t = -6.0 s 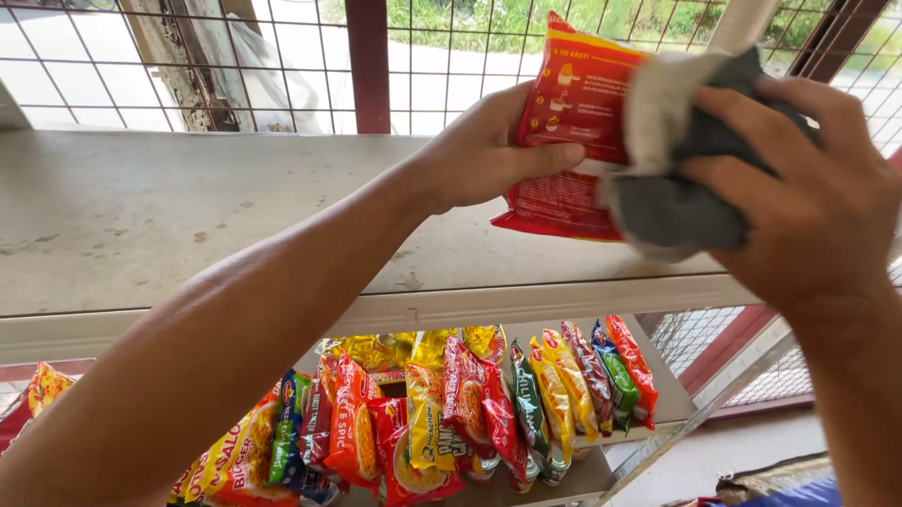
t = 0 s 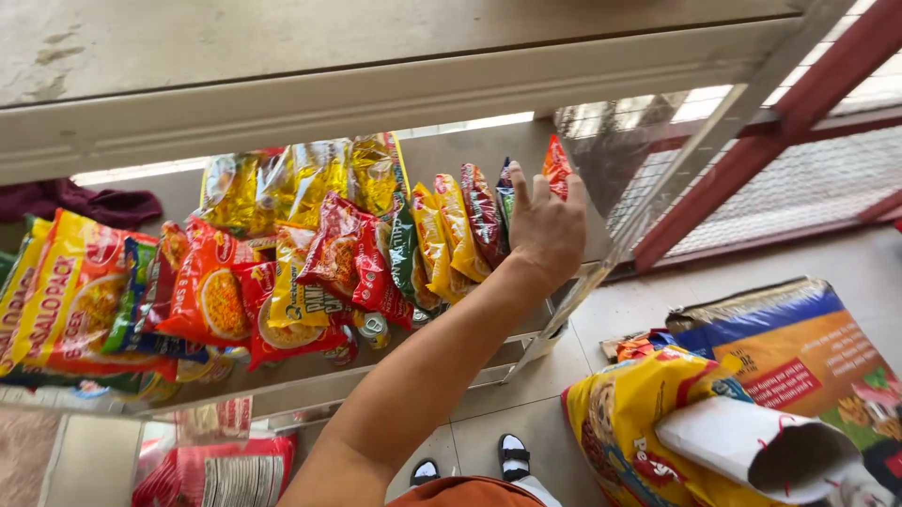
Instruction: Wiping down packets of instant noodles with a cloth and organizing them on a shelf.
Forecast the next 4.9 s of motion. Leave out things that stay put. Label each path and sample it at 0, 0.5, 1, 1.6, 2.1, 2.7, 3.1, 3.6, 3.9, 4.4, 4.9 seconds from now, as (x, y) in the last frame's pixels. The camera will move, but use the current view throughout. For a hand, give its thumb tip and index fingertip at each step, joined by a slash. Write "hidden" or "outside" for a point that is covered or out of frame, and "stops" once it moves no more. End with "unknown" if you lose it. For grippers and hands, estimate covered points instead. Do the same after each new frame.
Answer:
orange pancit canton packet: (557, 169) (608, 176) (609, 222) outside outside outside outside outside outside outside outside
grey wiping cloth: hidden hidden (734, 409) outside outside outside outside outside outside outside outside
left hand: (569, 221)/(568, 183) (591, 213)/(575, 156) (565, 244)/(539, 190) outside outside outside outside outside outside outside outside

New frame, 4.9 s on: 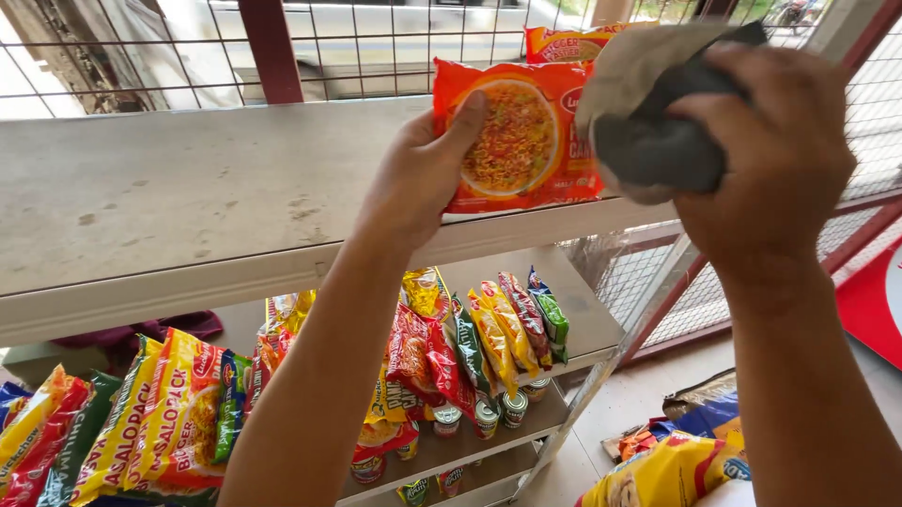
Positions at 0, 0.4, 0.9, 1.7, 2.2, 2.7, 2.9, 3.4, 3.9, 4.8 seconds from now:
orange pancit canton packet: (521, 137) (490, 140) (501, 137) (509, 144) (534, 164) (528, 156) (505, 138) (446, 92) (466, 142) (482, 140)
grey wiping cloth: (660, 115) (598, 170) (584, 185) (652, 134) (676, 107) (673, 79) (528, 152) (522, 175) (576, 137) (599, 142)
left hand: (472, 100)/(494, 122) (457, 104)/(486, 131) (465, 100)/(491, 128) (476, 108)/(496, 133) (499, 124)/(506, 147) (488, 116)/(505, 138) (485, 136)/(499, 126) (472, 129)/(489, 125) (460, 106)/(485, 132) (461, 105)/(486, 132)
right hand: (663, 116)/(678, 111) (588, 193)/(588, 179) (582, 206)/(581, 205) (641, 155)/(647, 155) (654, 120)/(689, 105) (670, 71)/(695, 79) (534, 182)/(540, 160) (527, 193)/(543, 192) (577, 164)/(587, 161) (591, 162)/(609, 167)

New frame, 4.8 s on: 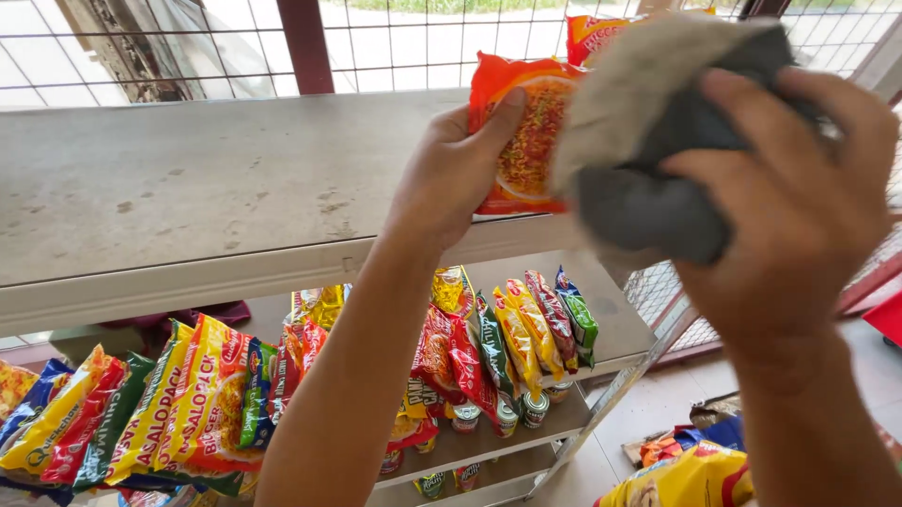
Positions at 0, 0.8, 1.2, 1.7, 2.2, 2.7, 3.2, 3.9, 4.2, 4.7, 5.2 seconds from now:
orange pancit canton packet: (530, 135) (546, 134) (493, 96) (505, 133) (544, 137) (557, 145) (561, 144) (558, 132) (484, 71) (498, 214) (560, 159)
grey wiping cloth: (662, 141) (626, 199) (574, 159) (626, 116) (672, 127) (712, 115) (713, 121) (669, 165) (572, 148) (620, 92) (779, 69)
left hand: (512, 98)/(534, 127) (514, 102)/(532, 123) (530, 127)/(543, 122) (522, 104)/(544, 125) (516, 96)/(539, 116) (516, 96)/(540, 119) (515, 101)/(534, 126) (503, 93)/(527, 113) (514, 116)/(532, 98) (530, 104)/(541, 127) (540, 106)/(545, 131)
right hand: (651, 162)/(672, 168) (626, 216)/(637, 217) (569, 188)/(598, 173) (643, 124)/(649, 136) (659, 149)/(683, 150) (722, 146)/(728, 146) (720, 167)/(726, 156) (676, 188)/(677, 186) (591, 171)/(592, 177) (627, 121)/(639, 108) (780, 89)/(803, 92)

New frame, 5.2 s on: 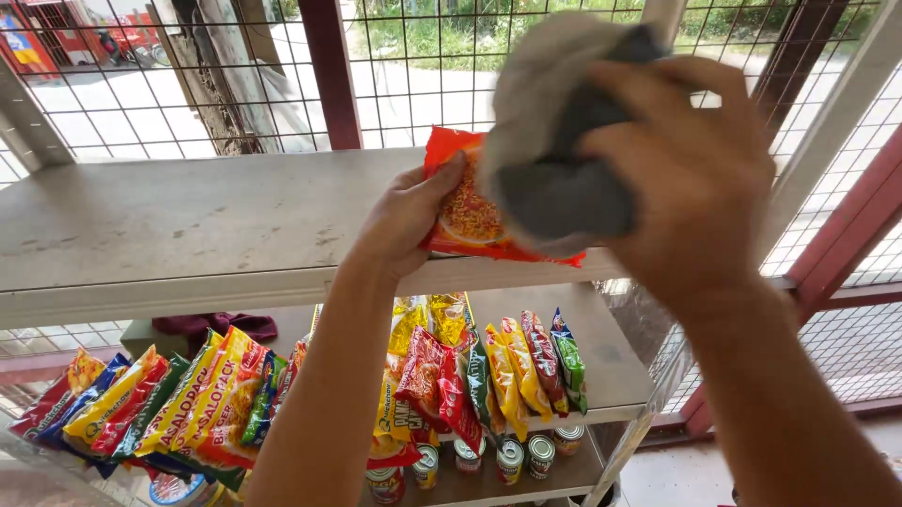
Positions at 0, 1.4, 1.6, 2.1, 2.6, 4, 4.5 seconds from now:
orange pancit canton packet: (482, 200) (491, 185) (493, 187) (494, 186) (491, 174) (515, 192) (526, 194)
grey wiping cloth: (564, 134) (576, 225) (609, 160) (612, 163) (641, 181) (566, 164) (593, 128)
left hand: (454, 160)/(474, 178) (444, 152)/(469, 165) (444, 153)/(469, 166) (439, 151)/(461, 165) (429, 148)/(458, 159) (495, 209)/(477, 158) (517, 224)/(482, 171)
right hand: (573, 148)/(581, 150) (589, 231)/(589, 231) (613, 163)/(628, 172) (611, 150)/(635, 172) (651, 206)/(662, 182) (564, 214)/(573, 173) (582, 206)/(600, 171)

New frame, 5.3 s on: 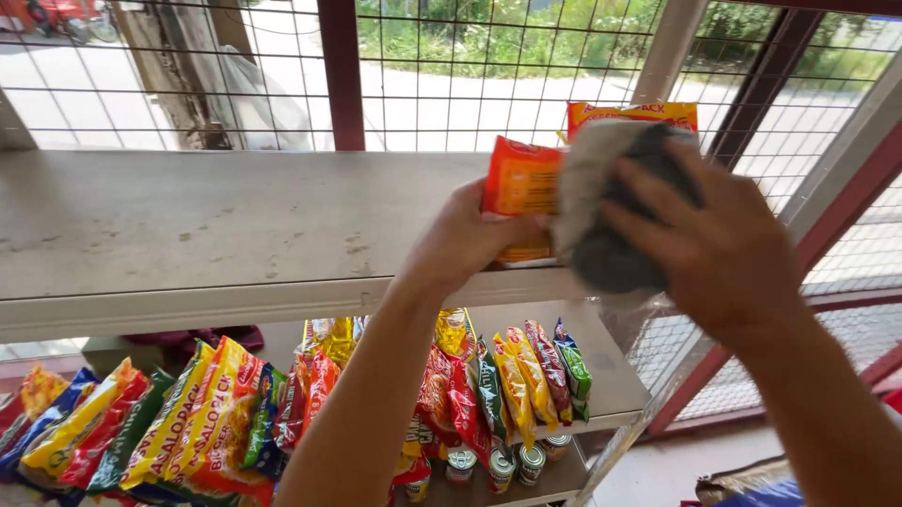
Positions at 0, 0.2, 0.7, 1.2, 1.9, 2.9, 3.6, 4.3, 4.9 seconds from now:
orange pancit canton packet: (536, 197) (554, 211) (576, 204) (542, 206) (553, 199) (567, 202) (546, 199) (558, 173) (543, 169)
grey wiping cloth: (620, 208) (695, 155) (742, 198) (632, 219) (692, 151) (708, 201) (689, 212) (559, 271) (542, 269)
left hand: (528, 226)/(529, 200) (539, 233)/(532, 204) (542, 232)/(540, 199) (530, 230)/(526, 198) (534, 225)/(527, 193) (540, 229)/(538, 194) (520, 189)/(526, 190) (525, 197)/(531, 190) (519, 200)/(529, 184)
right hand: (634, 232)/(605, 196) (699, 195)/(687, 143) (758, 237)/(742, 191) (642, 239)/(637, 214) (702, 174)/(696, 147) (696, 202)/(709, 191) (666, 237)/(678, 224) (571, 281)/(564, 263) (554, 291)/(541, 265)

